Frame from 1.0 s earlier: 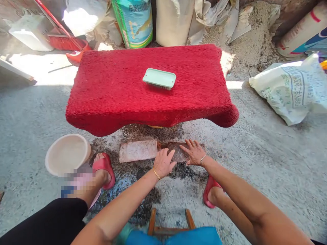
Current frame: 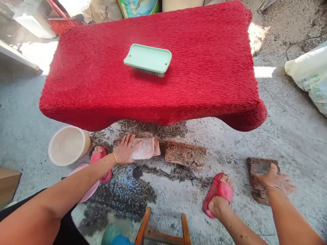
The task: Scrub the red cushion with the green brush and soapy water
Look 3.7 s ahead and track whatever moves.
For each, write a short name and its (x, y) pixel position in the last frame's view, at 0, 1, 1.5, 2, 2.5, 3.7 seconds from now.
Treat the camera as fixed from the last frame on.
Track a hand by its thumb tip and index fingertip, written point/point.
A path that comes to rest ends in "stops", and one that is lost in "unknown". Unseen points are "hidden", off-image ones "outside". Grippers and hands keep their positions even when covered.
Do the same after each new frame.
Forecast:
pale pinkish brick: (137, 148) (149, 151) (237, 154) (252, 166) stops
dark brown brick: (263, 178) (272, 182) (272, 182) (272, 182) (272, 182) hidden
reddish brown brick: (185, 154) (247, 161) (311, 186) stops
reddish brick: hidden (192, 151) (192, 151) (189, 156) (185, 155) hidden
mottled red brick: (156, 148) (156, 148) (156, 148) (156, 148) (144, 147) (279, 165)
left hand: (132, 161)/(140, 143) (145, 159)/(155, 145) (212, 159)/(231, 158) (178, 167)/(186, 154) (141, 157)/(147, 143) (143, 158)/(154, 145)
right hand: (248, 165)/(263, 153) (232, 165)/(246, 150) (296, 150)/(301, 147) (195, 161)/(191, 147) (183, 165)/(175, 148) (247, 172)/(239, 164)

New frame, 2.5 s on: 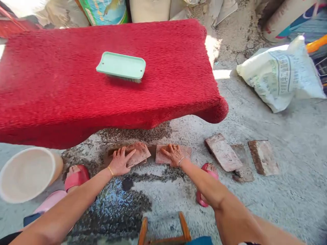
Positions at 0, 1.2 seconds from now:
mottled red brick: (131, 155) (244, 146)
left hand: (129, 166)/(134, 150) (132, 167)/(141, 151)
right hand: (173, 165)/(163, 149) (225, 157)/(218, 152)

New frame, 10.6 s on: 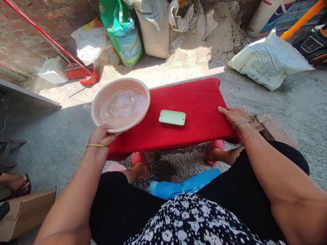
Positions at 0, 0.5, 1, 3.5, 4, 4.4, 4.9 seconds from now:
red cushion: hidden (172, 117) (170, 117) (170, 124) (156, 126) stops
green scrub brush: (172, 118) (172, 118) (172, 118) (172, 118) (172, 118) (171, 119) (176, 107)
beige plastic basin: (121, 105) (123, 105) (121, 104) (130, 105) stops
left hand: (114, 130)/(112, 116) (116, 126)/(113, 115) (117, 129)/(119, 115) (114, 133)/(114, 132) (97, 124)/(97, 124) unknown

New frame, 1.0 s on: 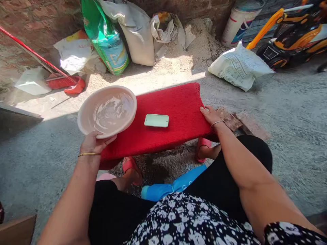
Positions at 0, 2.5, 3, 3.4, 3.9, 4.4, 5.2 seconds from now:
red cushion: (156, 121) (155, 128) (139, 130) stops
green scrub brush: (156, 120) (156, 120) (156, 120) (156, 123) (160, 111) (147, 103) (186, 88)
beige plastic basin: (107, 112) (116, 112) (116, 112) (116, 113) (114, 113) (112, 114) (112, 115)
left hand: (103, 136)/(105, 123) (101, 141)/(101, 140) (82, 134)/(82, 134) unknown

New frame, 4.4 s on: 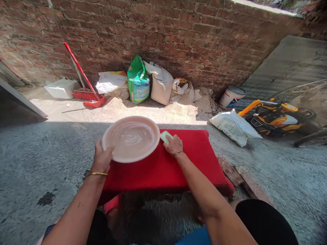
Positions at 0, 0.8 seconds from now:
green scrub brush: (167, 137) (202, 135)
right hand: (167, 142)/(169, 135) (196, 137)/(201, 134)

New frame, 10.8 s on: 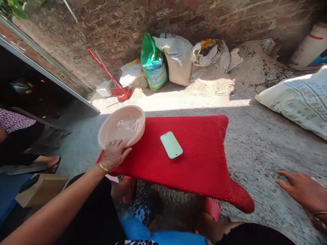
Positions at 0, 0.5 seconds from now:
left hand: (129, 148)/(128, 141) (120, 122)/(121, 123)

